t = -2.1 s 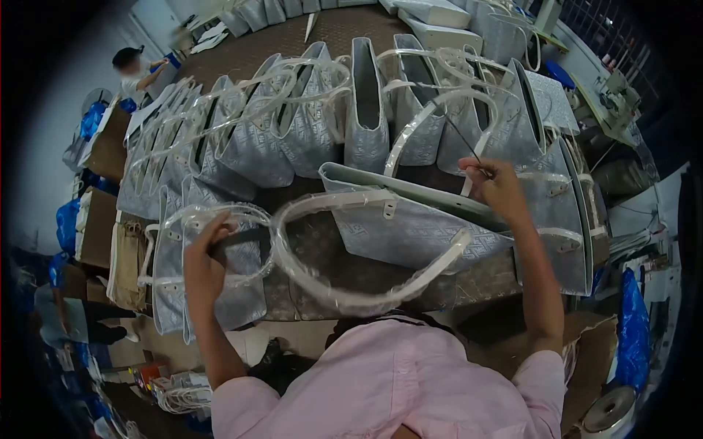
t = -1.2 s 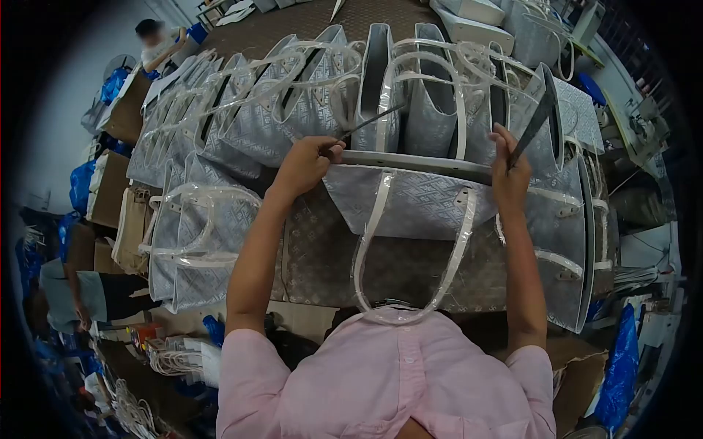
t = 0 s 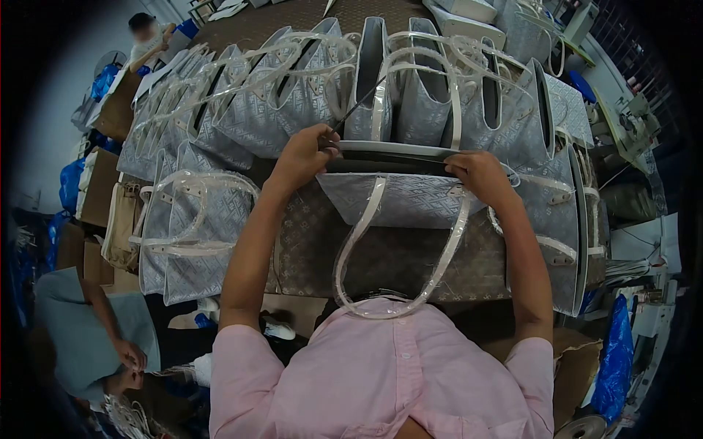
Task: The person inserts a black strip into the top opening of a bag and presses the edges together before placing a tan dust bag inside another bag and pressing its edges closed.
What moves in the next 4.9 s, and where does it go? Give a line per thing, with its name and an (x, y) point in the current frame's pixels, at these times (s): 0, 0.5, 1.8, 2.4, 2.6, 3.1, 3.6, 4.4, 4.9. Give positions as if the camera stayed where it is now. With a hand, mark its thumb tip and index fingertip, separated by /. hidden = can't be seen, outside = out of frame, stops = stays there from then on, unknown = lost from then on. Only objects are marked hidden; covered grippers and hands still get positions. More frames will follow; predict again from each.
silver patterned tote bag: (404, 189) (404, 191) (413, 189) (421, 189) (421, 188) (420, 192) (425, 185) (414, 163) (396, 179)
black strip: (393, 159) (395, 159) (411, 163) (428, 164) (427, 163) (422, 165) hidden hidden hidden
black strip: (360, 102) (349, 116) (404, 146) (404, 146) (406, 147) (399, 145) (426, 149) (410, 179) (400, 193)
left hand: (335, 151)/(337, 142) (326, 150)/(337, 140) (367, 157)/(376, 120) (368, 157)/(376, 118) (369, 157)/(377, 117) (360, 155)/(370, 117) (394, 156)/(400, 137) (363, 183)/(365, 171) (351, 193)/(354, 191)
right hand: (449, 169)/(450, 164) (452, 172)/(451, 167) (459, 166)/(456, 165) (495, 170)/(498, 165) (485, 167)/(487, 150) (469, 167)/(475, 157) (456, 161)/(450, 139) (459, 192)/(455, 177) (463, 195)/(461, 198)

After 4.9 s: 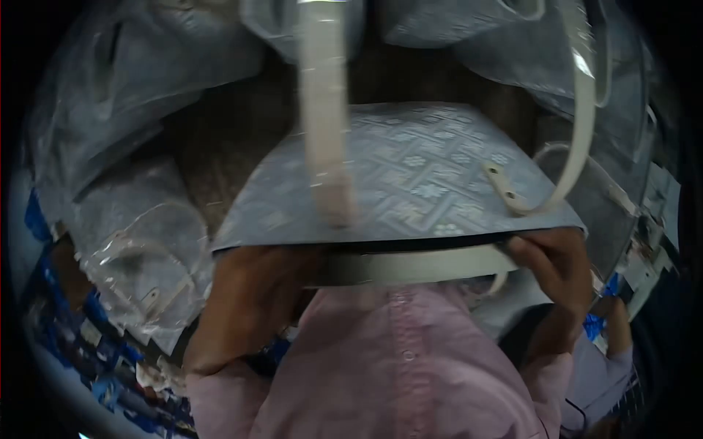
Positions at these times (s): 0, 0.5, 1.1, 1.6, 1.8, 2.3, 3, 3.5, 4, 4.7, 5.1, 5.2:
silver patterned tote bag: (395, 198) (416, 200) (422, 203) (413, 197) (400, 206) (381, 242) (462, 354) (553, 263) (547, 285) (461, 304) stops
black strip: (406, 244) (427, 241) (442, 256) hidden hidden hidden hidden hidden hidden hidden hidden hidden
left hand: (308, 268)/(312, 251) (320, 259)/(319, 244) (338, 300)/(329, 260) (329, 289)/(354, 264) (316, 277)/(325, 265) (324, 317)/(327, 316) (419, 418)/(445, 418) (533, 298)/(568, 298) (302, 300)/(298, 286) (177, 347)/(179, 336) (133, 278)/(132, 273) (123, 261)/(121, 257)
right hand: (519, 240)/(512, 234) (517, 243)/(512, 239) (525, 267)/(515, 242) (502, 270)/(503, 260) (488, 280)/(488, 268) (469, 311)/(474, 303) (469, 422)/(475, 425) (539, 329)/(539, 327) (538, 358)/(556, 349) (166, 371)/(163, 362) (134, 374)/(133, 363) (131, 375)/(130, 364)

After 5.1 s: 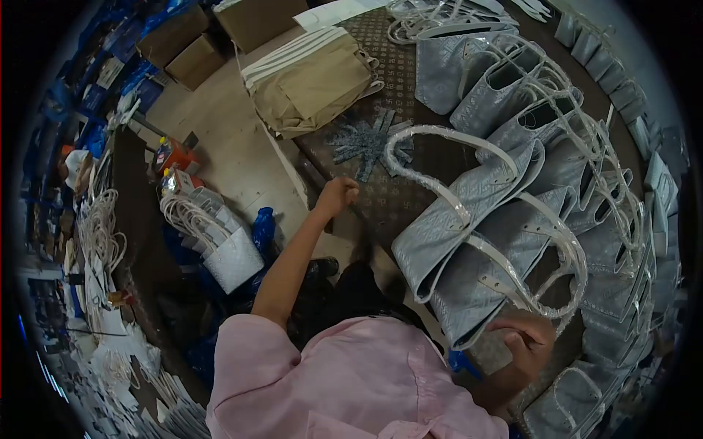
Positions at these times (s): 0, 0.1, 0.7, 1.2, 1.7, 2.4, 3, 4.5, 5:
black strip: hidden hidden hidden hidden hidden (394, 163) (429, 152) (436, 210) (529, 376)
black strip: hidden hidden hidden hidden hidden hidden hidden (480, 140) (577, 313)
left hand: (357, 193)/(357, 187) (363, 167)/(364, 161) (362, 149)/(360, 135) (361, 148)/(358, 135) (366, 149)/(361, 138) (369, 160)/(376, 152) (368, 163)/(371, 156) (373, 223)/(393, 228) (532, 346)/(523, 338)
right hand: (505, 336)/(500, 322) (493, 329)/(489, 316) (383, 172)/(403, 159) (389, 151)/(407, 150) (405, 136)/(405, 135) (400, 162)/(409, 163) (438, 135)/(437, 132) (396, 284)/(396, 283) (504, 359)/(508, 343)

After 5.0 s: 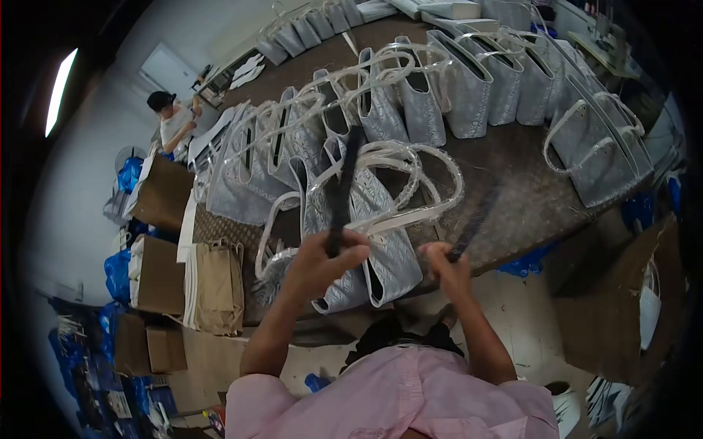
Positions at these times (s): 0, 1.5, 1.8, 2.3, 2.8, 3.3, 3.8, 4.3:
silver patterned tote bag: (379, 230) (492, 179) (544, 157) (547, 177) (547, 166) (542, 159) (527, 156) (529, 163)
black strip: (475, 223) (534, 143) (590, 141) (613, 101) (538, 252) (639, 195) (537, 130) (540, 137)
black strip: (345, 189) (468, 180) (565, 179) (441, 170) (494, 90) (504, 85) (520, 82) (517, 98)
left hand: (353, 244)/(355, 248) (503, 219)/(484, 196) (576, 182)/(567, 168) (484, 191)/(493, 192) (498, 123)/(500, 124) (497, 107)/(493, 112) (509, 105)/(504, 98) (504, 119)/(500, 116)
right hand: (430, 253)/(423, 243) (551, 189)/(538, 160) (585, 170)/(575, 150) (600, 132)/(589, 129) (564, 219)/(552, 209) (609, 210)/(596, 200) (571, 156)/(566, 142) (580, 167)/(580, 159)

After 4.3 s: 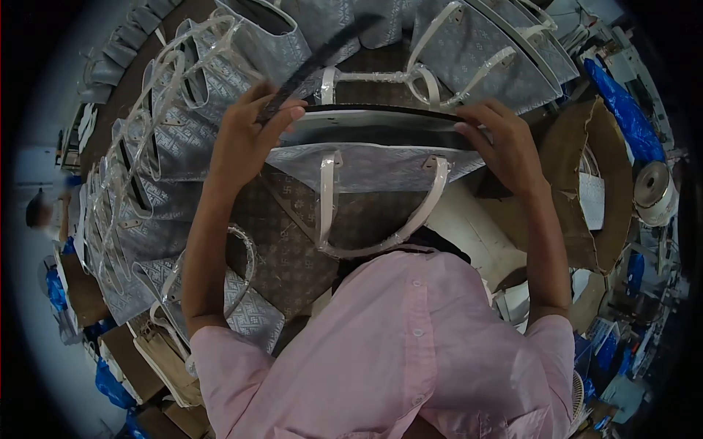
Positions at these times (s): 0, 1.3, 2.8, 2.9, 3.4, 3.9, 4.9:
silver patterned tote bag: (373, 154) (374, 138) (354, 145) (354, 144) (352, 145) (353, 137) (356, 127)
black strip: (379, 110) (365, 85) (351, 118) (350, 118) (349, 111) (348, 105) (344, 99)
black strip: (319, 60) (196, 68) (327, 95) (323, 95) (331, 83) (296, 93) (345, 109)
left hand: (301, 114)/(298, 105) (249, 117)/(257, 103) (283, 127)/(288, 87) (284, 126)/(285, 87) (284, 117)/(275, 100) (264, 115)/(252, 106) (280, 126)/(286, 108)
right hand: (467, 129)/(466, 115) (473, 95)/(467, 72) (429, 115)/(434, 101) (428, 112)/(434, 100) (427, 107)/(433, 100) (445, 97)/(441, 91) (419, 117)/(406, 97)

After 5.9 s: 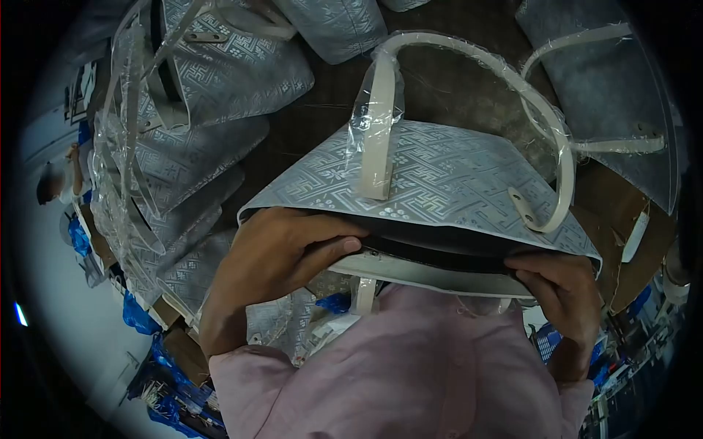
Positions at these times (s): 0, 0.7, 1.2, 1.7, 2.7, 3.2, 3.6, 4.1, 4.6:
silver patterned tote bag: (417, 209) (441, 197) (438, 192) (619, 151) (578, 109) stops
silver patterned tote bag: (275, 327) (275, 327) (275, 327) (275, 327) (275, 327) (239, 324) (234, 320) (244, 282) (203, 363)
black strip: (434, 258) (463, 285) hidden hidden hidden hidden hidden hidden hidden
left hand: (349, 248)/(353, 233) (411, 321)/(413, 270) (410, 289)/(393, 281) unknown
right hand: (522, 274)/(514, 261) (517, 325)/(514, 288) (502, 299)/(513, 301) (620, 356)/(626, 362) (394, 350)/(388, 335) (234, 364)/(237, 354) (238, 350)/(259, 352) (215, 315)/(218, 311) (226, 367)/(221, 362)

